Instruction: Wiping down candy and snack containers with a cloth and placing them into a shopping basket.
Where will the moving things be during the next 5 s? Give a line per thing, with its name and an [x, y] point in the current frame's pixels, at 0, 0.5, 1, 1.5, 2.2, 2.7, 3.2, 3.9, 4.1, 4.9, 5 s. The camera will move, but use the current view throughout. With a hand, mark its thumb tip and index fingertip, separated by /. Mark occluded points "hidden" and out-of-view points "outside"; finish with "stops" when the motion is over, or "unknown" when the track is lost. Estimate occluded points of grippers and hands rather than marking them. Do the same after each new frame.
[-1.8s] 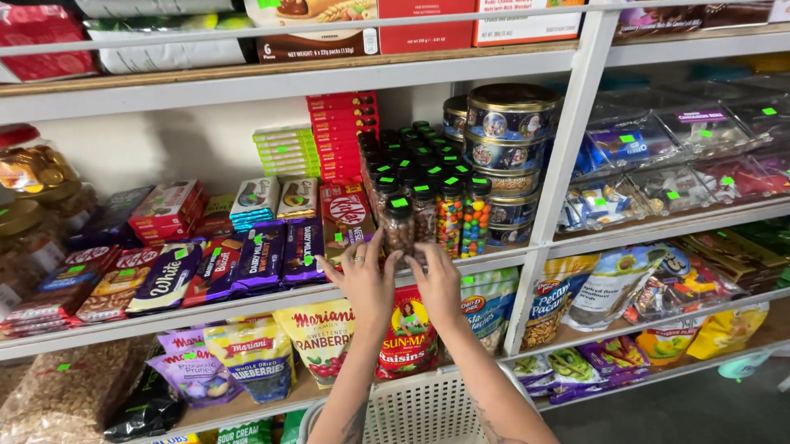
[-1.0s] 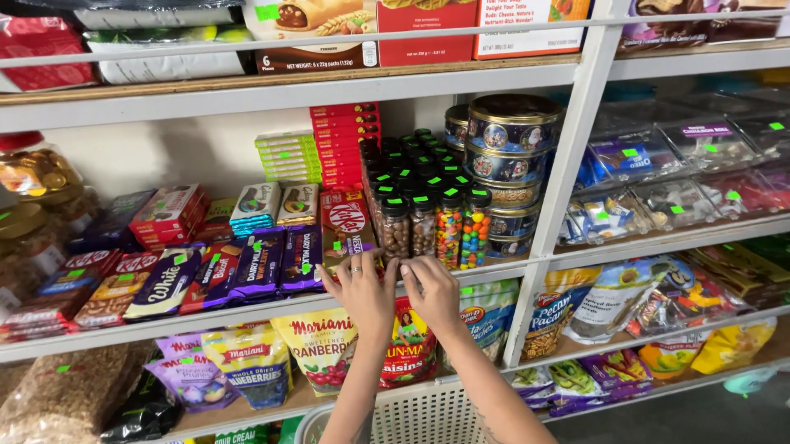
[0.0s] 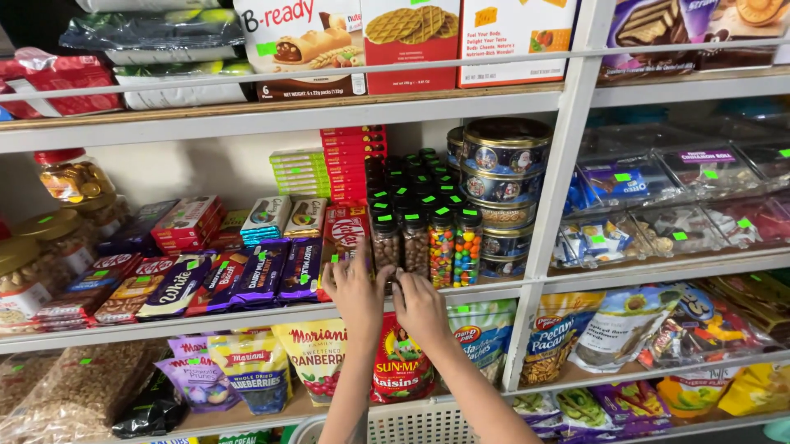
black-lidded jar of brown chocolates: [416, 244] [416, 244] [427, 280] [426, 385] outside outside outside outside outside hidden hidden
black-lidded jar of brown chocolates: hidden hidden hidden hidden hidden [399, 235] [405, 224] [447, 430] outside hidden hidden
left hand: [394, 264]/[361, 236] [395, 261]/[365, 236] [415, 298]/[396, 258] [433, 411]/[423, 370] outside [387, 297]/[405, 278] [370, 272]/[401, 266] [413, 424]/[436, 432] outside [389, 238]/[404, 230] [391, 222]/[407, 223]
right hand: [394, 283]/[396, 275] [405, 274]/[398, 264] [419, 280]/[427, 264] [426, 405]/[441, 363] outside [430, 302]/[429, 303] [407, 235]/[401, 216] [448, 436]/[446, 413] outside [406, 190]/[405, 189] [405, 194]/[400, 190]

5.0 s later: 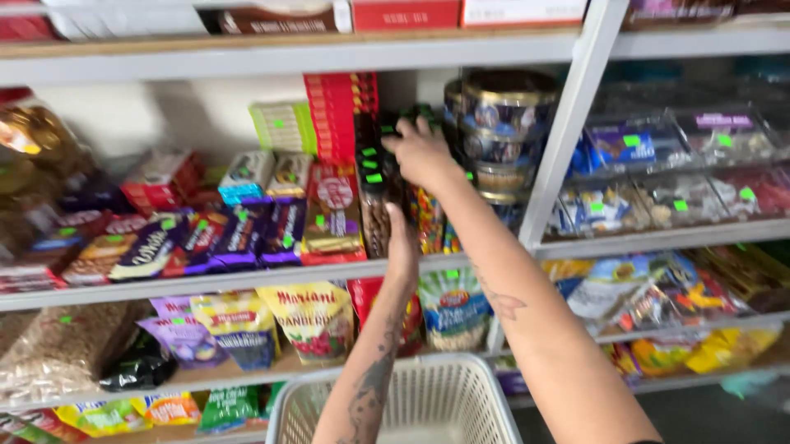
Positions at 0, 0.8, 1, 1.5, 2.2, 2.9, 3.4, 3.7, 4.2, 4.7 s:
black-lidded jar of brown chocolates: [394, 166] [421, 187] [454, 301] outside hidden hidden outside stops
black-lidded jar of brown chocolates: hidden hidden hidden hidden [390, 145] [390, 152] [477, 266] outside outside outside
left hand: [385, 191]/[402, 190] [387, 245]/[396, 203] [348, 326]/[403, 305] [388, 423]/[402, 443] [379, 150]/[386, 141] [384, 147]/[395, 163] [420, 323]/[403, 269] [387, 406]/[411, 428] [357, 341]/[361, 327] [314, 181]/[324, 173]
right hand: [401, 157]/[396, 152] [411, 218]/[413, 195] [428, 323]/[429, 294] outside/[407, 438] [397, 129]/[392, 130] [386, 150]/[385, 132] [457, 318]/[476, 291] [411, 439]/[406, 409] [389, 360]/[375, 342] [378, 171]/[382, 187]

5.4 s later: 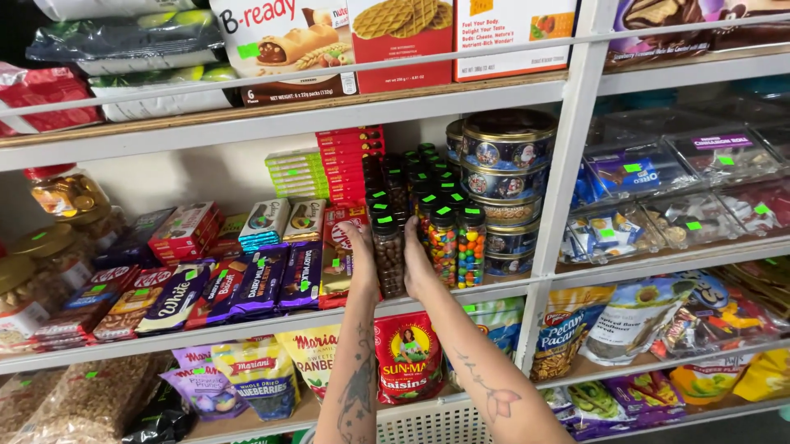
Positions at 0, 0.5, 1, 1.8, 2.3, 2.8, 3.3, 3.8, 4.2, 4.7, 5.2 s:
black-lidded jar of brown chocolates: [397, 191] [394, 188] [395, 189] [434, 342] outside outside outside outside outside outside outside
left hand: [330, 225]/[351, 222] [376, 163]/[372, 159] [373, 163]/[373, 151] [445, 383]/[408, 312] outside outside outside outside/[425, 439] [381, 430]/[392, 417] [421, 436]/[410, 427] [392, 416]/[392, 404]
right hand: [408, 207]/[400, 224] [402, 160]/[401, 160] [388, 170]/[385, 169] [430, 357]/[442, 306] outside outside outside [441, 426]/[439, 399] outside/[441, 438] outside/[432, 399] [439, 434]/[437, 437]

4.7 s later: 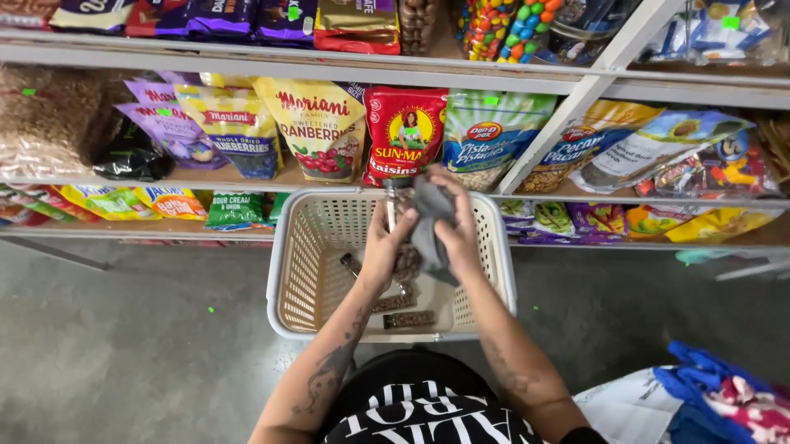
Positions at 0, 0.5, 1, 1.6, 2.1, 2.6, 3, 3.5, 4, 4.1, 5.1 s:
black-lidded jar of brown chocolates: [402, 229] [395, 212] [416, 205] [408, 183] [402, 198] [380, 201] [375, 181] [372, 167] [368, 208] [372, 218] [385, 210]
gray cloth: [433, 228] [440, 231] [440, 209] [429, 189] [415, 202] [397, 196] [380, 213] [396, 207] [418, 223] [409, 230] [396, 208]
left hand: [416, 208]/[403, 199] [392, 184]/[388, 175] [402, 193]/[406, 180] [406, 188]/[395, 162] [407, 212]/[399, 175] [369, 191]/[381, 179] [361, 162]/[367, 154] [361, 163]/[368, 155] [338, 199]/[359, 195] [339, 207]/[364, 205] [367, 179]/[373, 166]
right hand: [440, 218]/[438, 176] [436, 209]/[428, 212] [420, 189]/[429, 160] [416, 178]/[418, 164] [407, 147]/[415, 142] [427, 180]/[415, 168] [377, 225]/[397, 184] [386, 196]/[402, 169] [395, 219]/[393, 189] [389, 229]/[388, 196] [386, 180]/[396, 170]

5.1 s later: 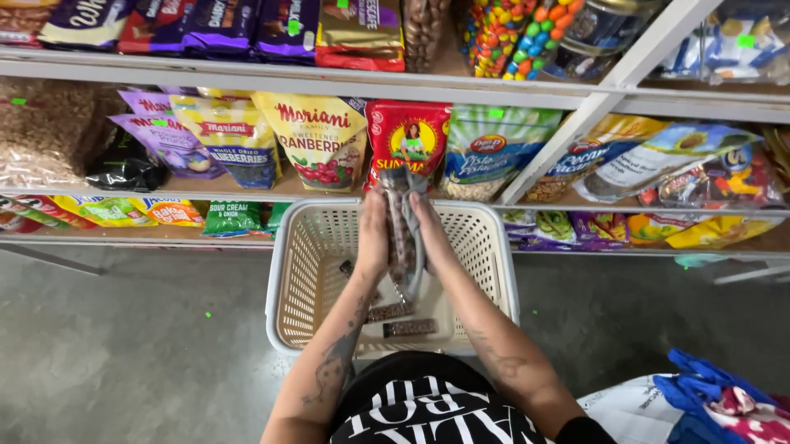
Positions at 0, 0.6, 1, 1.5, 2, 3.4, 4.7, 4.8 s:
black-lidded jar of brown chocolates: [397, 224] [409, 206] [400, 208] [442, 200] [477, 67] [447, 42] stops
gray cloth: [413, 228] [432, 221] [436, 216] [449, 246] [490, 95] [475, 90] [471, 160] [455, 189]
left hand: [379, 193]/[385, 177] [391, 191]/[402, 175] [383, 195]/[396, 183] [428, 216]/[433, 175] [469, 78]/[471, 29] [477, 70]/[465, 72] [453, 156]/[451, 139] [439, 195]/[443, 179]
right hand: [400, 194]/[408, 181] [423, 176]/[423, 149] [448, 186]/[451, 158] [419, 235]/[445, 195] [473, 77]/[506, 39] [471, 91]/[480, 75] [454, 153]/[462, 118] [443, 189]/[447, 157]

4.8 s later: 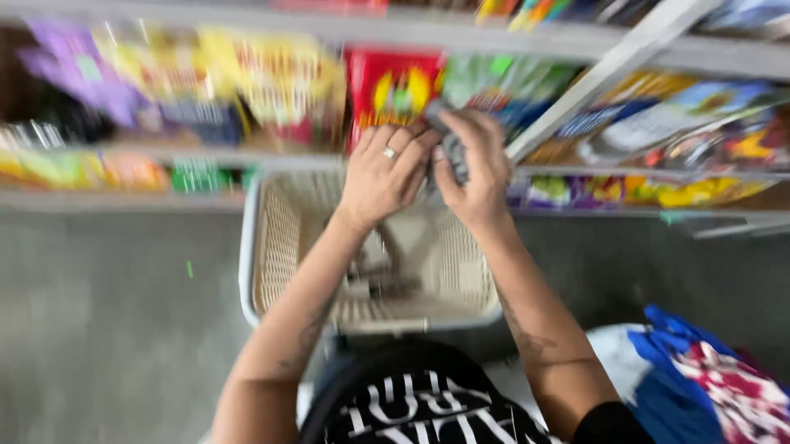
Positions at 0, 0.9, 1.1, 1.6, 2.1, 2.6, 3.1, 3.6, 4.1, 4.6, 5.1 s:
black-lidded jar of brown chocolates: [388, 247] [382, 251] [365, 228] [371, 212] [395, 215] [423, 212] [406, 180] [348, 189] [368, 180] [425, 168] [411, 184]
gray cloth: [449, 148] [404, 284] [397, 267] [388, 215] [415, 205] [447, 214] [417, 197] [362, 215] [372, 230] [423, 227] [457, 213]
left hand: [432, 155]/[436, 135] [379, 262]/[367, 269] [369, 237]/[359, 226] [384, 225]/[372, 192] [370, 178]/[376, 166] [394, 169]/[388, 161] [390, 175]/[392, 157] [341, 167]/[332, 153] [369, 170]/[365, 158] [416, 155]/[407, 138] [386, 147]/[383, 129]
right hand: [436, 147]/[442, 110] [378, 268]/[397, 247] [374, 260]/[378, 227] [389, 162]/[372, 161] [405, 149]/[390, 127] [437, 154]/[415, 137] [418, 168]/[423, 130] [337, 151]/[365, 113] [384, 165]/[405, 122] [429, 173]/[457, 124] [457, 190]/[460, 165]

